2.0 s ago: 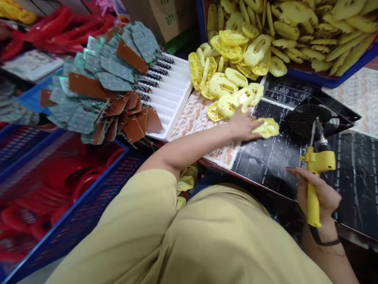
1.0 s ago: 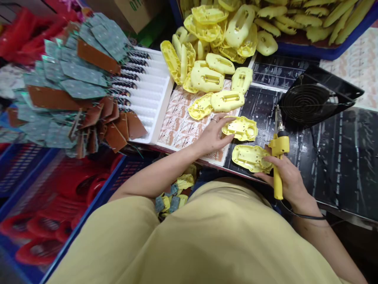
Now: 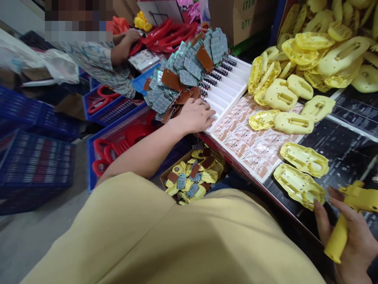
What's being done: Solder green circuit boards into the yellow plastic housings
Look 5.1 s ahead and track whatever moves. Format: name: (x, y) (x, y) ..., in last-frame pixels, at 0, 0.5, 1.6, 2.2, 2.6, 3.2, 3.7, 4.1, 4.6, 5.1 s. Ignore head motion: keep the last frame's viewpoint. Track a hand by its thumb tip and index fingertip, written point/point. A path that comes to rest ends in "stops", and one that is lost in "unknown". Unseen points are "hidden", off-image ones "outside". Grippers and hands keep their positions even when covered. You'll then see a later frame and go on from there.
yellow soldering gun: (353, 204) (357, 204) hidden (340, 193) (341, 195) (345, 198) outside (374, 281) (335, 247) (363, 256)
left hand: (211, 121)/(210, 116) (201, 106)/(203, 107) (279, 172)/(276, 161) (347, 203)/(314, 186) (339, 196)/(319, 190) (363, 212)/(324, 190) (290, 176)/(293, 181) (288, 176)/(289, 180) stops
right hand: (309, 201)/(326, 194) (317, 200)/(330, 195) unknown

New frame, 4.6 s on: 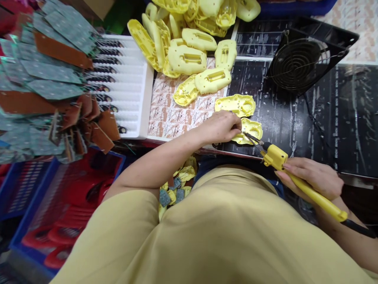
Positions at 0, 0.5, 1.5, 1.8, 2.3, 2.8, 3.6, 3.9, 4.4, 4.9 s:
yellow soldering gun: (279, 160) (295, 153) (286, 148) (295, 140) (277, 113) (260, 90) (280, 99) (280, 94) (281, 114) (309, 77)
yellow plastic housing: (247, 132) (247, 132) (246, 132) (244, 131) (241, 136) stops
yellow plastic housing: (235, 105) (235, 105) (235, 105) (235, 105) (235, 105) (234, 99) (243, 107) stops
green circuit board with brown back: hidden hidden hidden hidden (219, 136) (212, 132) stops
green circuit board with brown back: hidden hidden hidden hidden hidden hidden (206, 108) (234, 107) (247, 124) (258, 120)
left hand: (233, 131)/(237, 133) (233, 131)/(236, 135) (233, 128)/(238, 131) (235, 127)/(239, 130) (217, 137)/(221, 139) (115, 139)/(127, 143) (181, 46)/(186, 54) (216, 54)/(218, 76) (236, 111)/(232, 114) (242, 115)/(238, 125)
right hand: (275, 168)/(280, 171) (290, 164)/(298, 154) (285, 157)/(294, 161) (293, 151)/(303, 147) unknown

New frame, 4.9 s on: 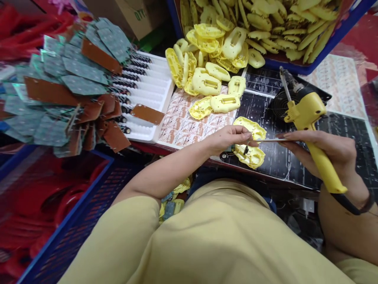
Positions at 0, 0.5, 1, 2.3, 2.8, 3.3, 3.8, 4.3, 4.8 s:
yellow soldering gun: (307, 117) (316, 134) (317, 143) (280, 148) (300, 140) (284, 150) (283, 148) (304, 147) (289, 154)
green circuit board with brown back: (269, 140) (274, 138) (275, 141) (254, 145) (221, 139) stops
left hand: (259, 135)/(248, 142) (250, 134)/(250, 113) (260, 139)/(249, 138) (254, 117)/(248, 122) (243, 125)/(245, 126) (243, 128)/(244, 130) (243, 127)/(244, 129) (243, 127)/(244, 129) (242, 130)/(244, 132)
right hand: (280, 143)/(280, 139) (289, 148)/(280, 148) (288, 154)/(279, 154) (258, 160)/(259, 157) (283, 158)/(289, 138) (281, 158)/(287, 153) (283, 155)/(286, 157) (299, 155)/(322, 142) (285, 162)/(300, 148)

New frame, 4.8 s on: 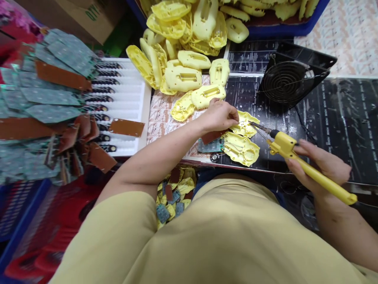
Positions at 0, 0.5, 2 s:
yellow soldering gun: (286, 147) (271, 147) (303, 147)
left hand: (233, 123)/(236, 125) (234, 123)/(236, 126) (232, 127)/(243, 110)
right hand: (283, 156)/(298, 141) (268, 156)/(273, 159) (301, 154)/(313, 141)

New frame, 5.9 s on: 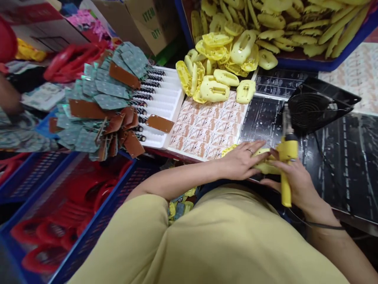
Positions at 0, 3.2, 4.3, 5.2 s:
yellow soldering gun: (288, 154) (300, 141) (293, 141) (341, 188)
yellow plastic housing: (232, 151) (253, 134) stops
yellow plastic housing: (265, 161) (256, 157) (261, 155) (256, 161)
green circuit board with brown back: (160, 124) (200, 111) (207, 168) hidden
left hand: (256, 171)/(266, 152) (198, 111)/(201, 101) (247, 154)/(244, 156) (246, 159)/(246, 162)
right hand: (264, 173)/(267, 164) (271, 158)/(274, 149) (268, 168)/(273, 151) (334, 207)/(353, 186)

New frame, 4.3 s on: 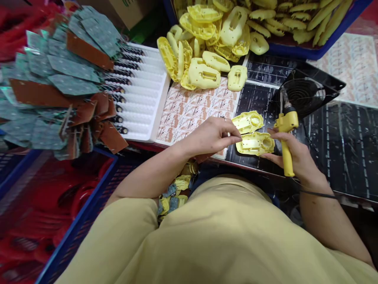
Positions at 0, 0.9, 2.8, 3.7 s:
yellow soldering gun: (286, 128) (328, 169) hidden (286, 169)
yellow plastic housing: (255, 144) (250, 150) stops
right hand: (262, 156)/(267, 139) (322, 186)/(338, 166) unknown

